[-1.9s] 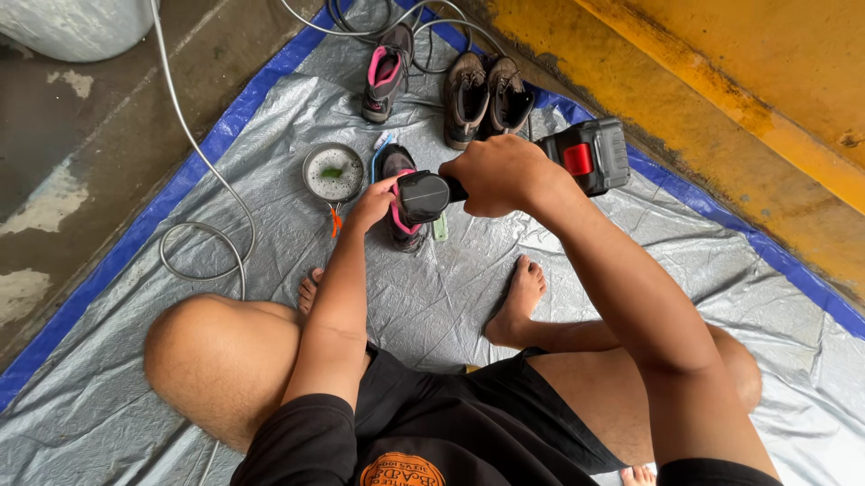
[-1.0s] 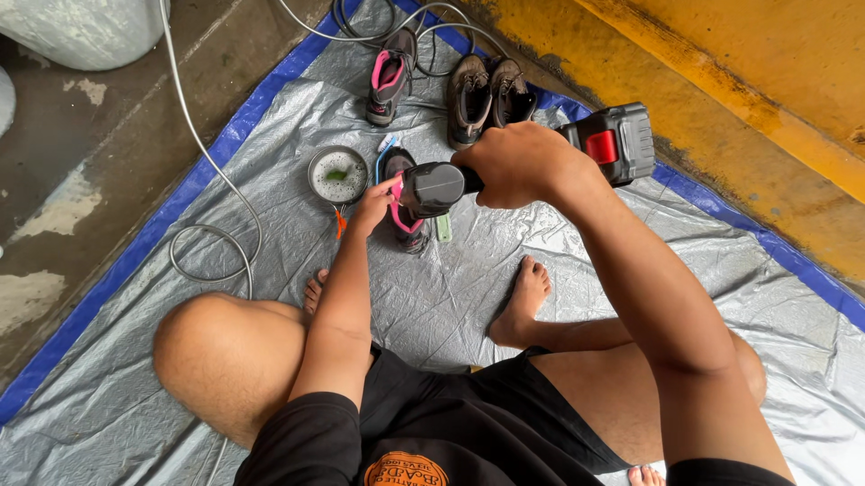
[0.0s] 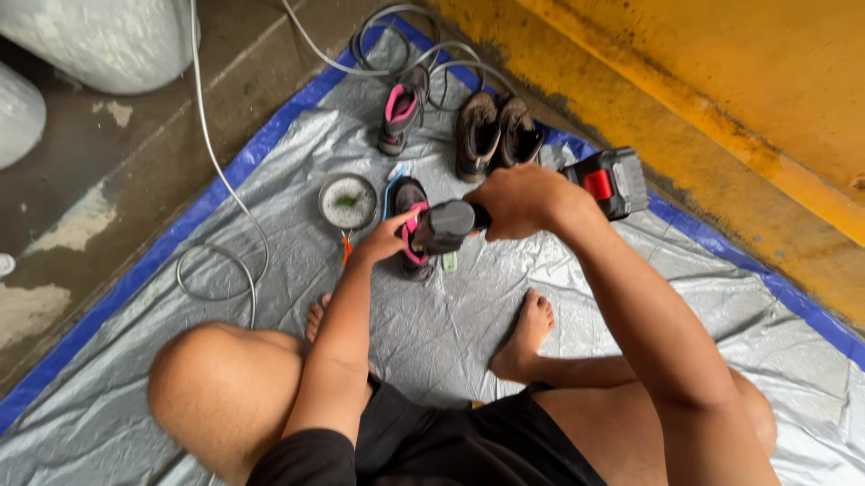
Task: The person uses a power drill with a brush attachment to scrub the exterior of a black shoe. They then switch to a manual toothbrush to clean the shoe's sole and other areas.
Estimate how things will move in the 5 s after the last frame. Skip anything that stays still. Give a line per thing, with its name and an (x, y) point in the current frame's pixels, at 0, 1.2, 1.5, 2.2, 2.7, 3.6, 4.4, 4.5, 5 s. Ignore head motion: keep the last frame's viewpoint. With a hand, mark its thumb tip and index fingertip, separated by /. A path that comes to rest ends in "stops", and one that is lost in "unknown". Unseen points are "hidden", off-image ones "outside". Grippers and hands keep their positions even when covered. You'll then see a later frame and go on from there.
black cordless spray gun with red battery latch: (473, 216) (460, 215) (463, 218) (477, 213) (480, 213) (479, 228) (465, 272) (462, 268) (454, 262)
left hand: (405, 248)/(420, 207) (420, 262)/(423, 202) (421, 259)/(422, 202) (422, 269)/(421, 207) (443, 259)/(438, 210) (417, 247)/(421, 206) (409, 220)/(424, 198) (409, 220)/(425, 198) (404, 210)/(419, 186)
right hand: (482, 241)/(476, 219) (482, 228)/(472, 217) (486, 229)/(475, 219) (502, 227)/(486, 216) (511, 222)/(495, 215) (503, 239)/(486, 227) (493, 271)/(478, 266) (483, 266)/(474, 265) (475, 261)/(470, 258)

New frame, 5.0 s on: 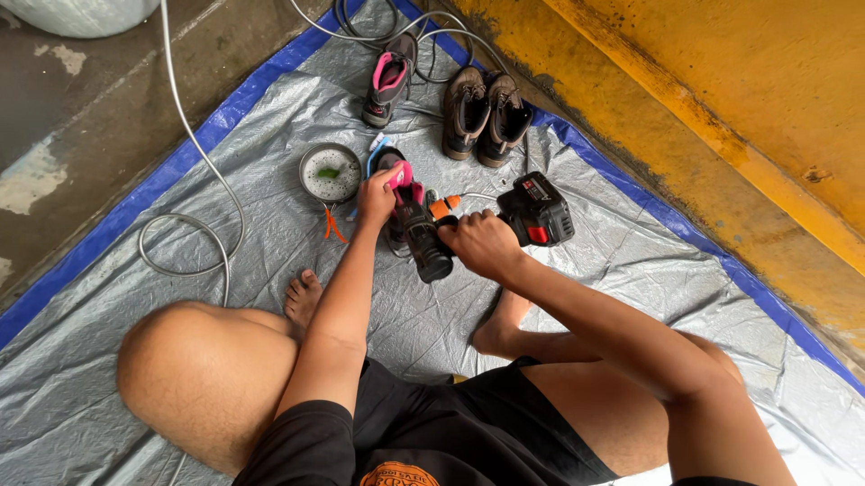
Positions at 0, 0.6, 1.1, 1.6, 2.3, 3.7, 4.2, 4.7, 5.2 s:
black cordless spray gun with red battery latch: (442, 239) (437, 220) (442, 198) (475, 181) (476, 183) (478, 186) (486, 180) (468, 205) (476, 174)
black shoe with pink lining: (397, 197) (394, 181) (394, 180) (402, 188) (397, 192) (403, 163) (403, 153) (396, 175) (391, 166)
left hand: (387, 186)/(404, 162) (391, 184)/(399, 152) (393, 200)/(398, 154) (413, 211)/(421, 169) (396, 170)/(376, 181) (392, 169)/(393, 147) (391, 163)/(392, 144) (396, 167)/(359, 136) (379, 173)/(386, 178)
right hand: (463, 239)/(458, 236) (458, 217)/(454, 217) (465, 200)/(450, 190) (502, 193)/(484, 180) (483, 200)/(476, 179) (489, 205)/(484, 184) (498, 197)/(487, 174) (487, 211)/(469, 194) (484, 189)/(472, 162)

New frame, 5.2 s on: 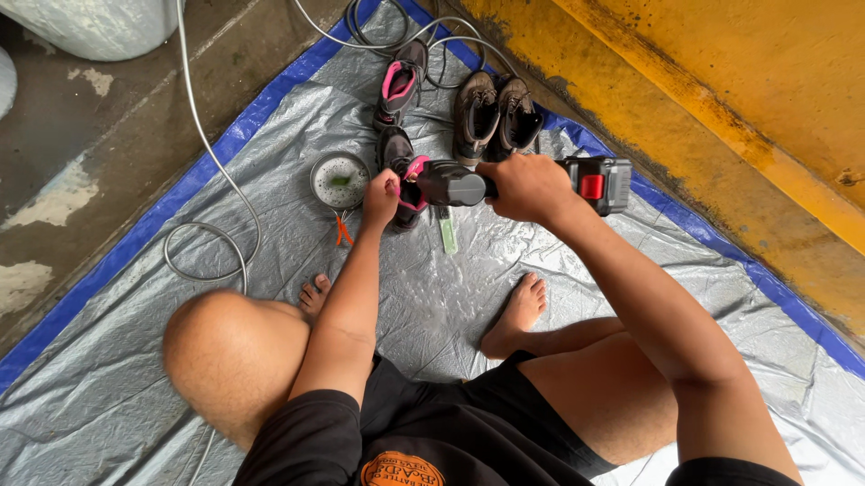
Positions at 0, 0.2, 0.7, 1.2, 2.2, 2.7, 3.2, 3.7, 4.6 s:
black cordless spray gun with red battery latch: (482, 188) (489, 184) (482, 185) (476, 193) (452, 163) (463, 161) (479, 175) (463, 197) (485, 184)
black shoe with pink lining: (401, 175) (411, 185) (410, 187) (410, 185) (409, 188) (420, 191) (427, 156) (423, 157) (411, 167)
left hand: (390, 182)/(396, 187) (397, 190)/(411, 190) (398, 191)/(410, 169) (400, 190)/(411, 169) (420, 171)/(392, 158) (424, 172)/(408, 160) (423, 166)/(433, 130) (418, 168)/(432, 139) (411, 164)/(399, 131)
right hand: (491, 203)/(479, 175) (495, 201)/(485, 175) (489, 201)/(481, 179) (486, 207)/(474, 184) (466, 177)/(461, 165) (472, 178)/(470, 162) (489, 191)/(481, 167) (480, 208)/(470, 190) (498, 200)/(490, 179)

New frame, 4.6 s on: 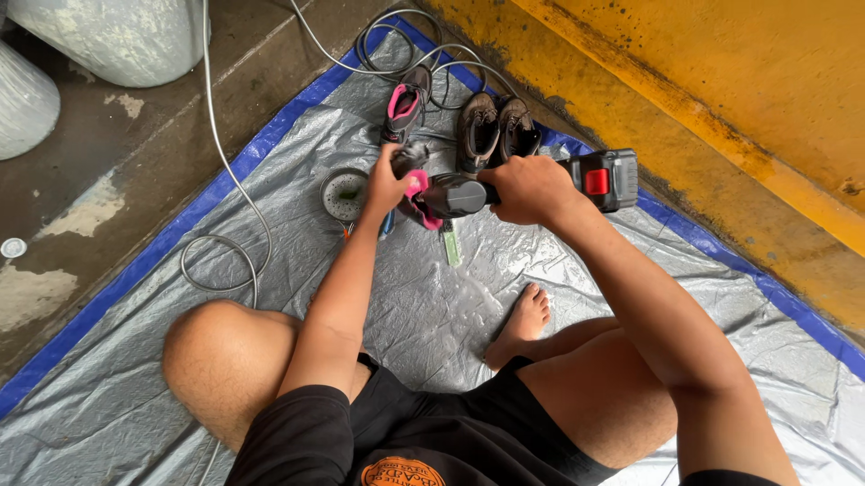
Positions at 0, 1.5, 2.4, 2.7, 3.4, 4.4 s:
black cordless spray gun with red battery latch: (484, 194) (503, 189) (517, 184) (502, 187) (503, 178) (520, 187)
black shoe with pink lining: (416, 184) (418, 210) (418, 209) (421, 209) (429, 212) (433, 170)
left hand: (416, 180)/(404, 149) (400, 211)/(394, 209) (420, 216)/(410, 207) (417, 197)/(404, 189) (428, 204)/(409, 188) (420, 184)/(428, 168)
right hand: (496, 210)/(488, 190) (501, 214)/(504, 193) (515, 206)/(522, 186) (501, 209)/(502, 187) (495, 196)/(506, 182) (516, 210)/(528, 191)

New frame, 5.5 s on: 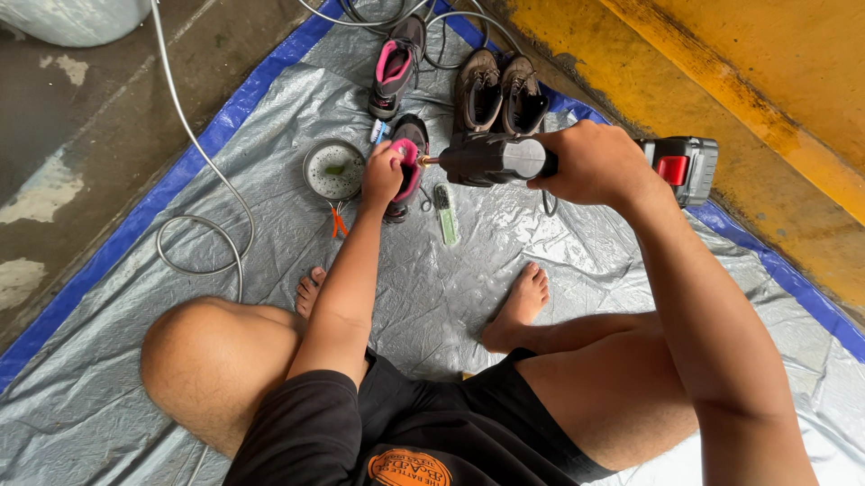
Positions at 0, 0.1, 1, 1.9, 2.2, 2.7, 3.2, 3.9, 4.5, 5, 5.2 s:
black cordless spray gun with red battery latch: (539, 161) (537, 159) (536, 165) (510, 178) (502, 173) (497, 185) (517, 161) (527, 142) (528, 147) (534, 126) (526, 139)
left hand: (398, 161)/(403, 157) (399, 171)/(398, 156) (391, 179)/(384, 171) (398, 185)/(392, 176) (394, 184)/(385, 179) (393, 184)/(382, 180) (391, 193)/(394, 164) (405, 197)/(413, 162) (423, 196)/(425, 159) (423, 191)/(422, 163) (401, 183)/(391, 169)
right hand: (526, 186)/(535, 160) (526, 184)/(531, 149) (517, 196)/(528, 164) (502, 203)/(506, 173) (489, 200)/(503, 175) (494, 208)/(503, 186) (502, 191)/(524, 167) (515, 175)/(527, 146) (516, 180)/(523, 148) (526, 155)/(536, 124) (511, 171)/(522, 139)

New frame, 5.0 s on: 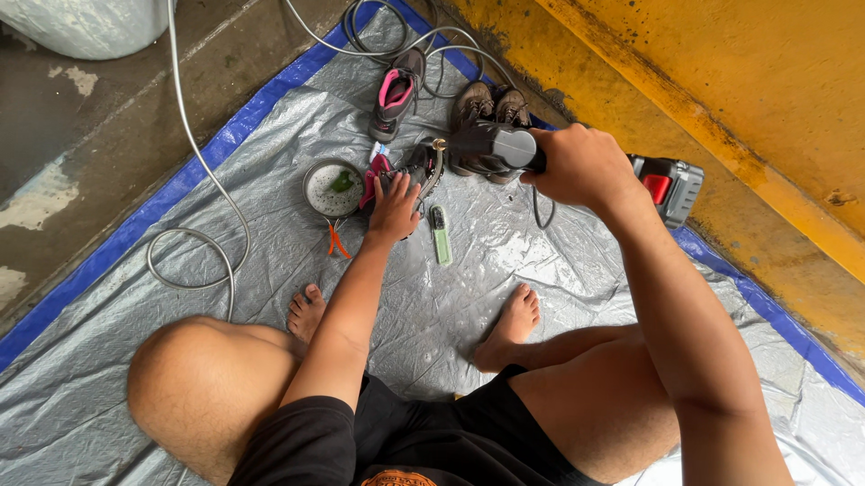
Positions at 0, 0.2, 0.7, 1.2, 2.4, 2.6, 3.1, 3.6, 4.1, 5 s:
black cordless spray gun with red battery latch: (530, 153) (523, 165) (527, 161) (557, 149) (529, 184) (530, 179) (524, 197) (509, 208) (534, 181) (534, 169)
black shoe with pink lining: (409, 184) (408, 187) (414, 190) (415, 185) (407, 201) (398, 201) (402, 203) (403, 198) stops
left hand: (418, 213)/(417, 186) (397, 204)/(388, 190) (402, 196)/(377, 200) (398, 190)/(391, 185) (405, 185)/(399, 182) (390, 181)/(385, 173) (405, 195)/(403, 183) (426, 202)/(411, 190) (398, 185)/(388, 182) (379, 174)/(378, 160)
right hand: (522, 180)/(531, 152) (509, 193)/(519, 165) (512, 189)/(526, 162) (542, 178)/(560, 152) (516, 208)/(520, 175) (517, 203)/(518, 165) (516, 219)/(524, 196) (508, 234)/(512, 209) (515, 211)/(534, 187) (518, 197)/(533, 175)

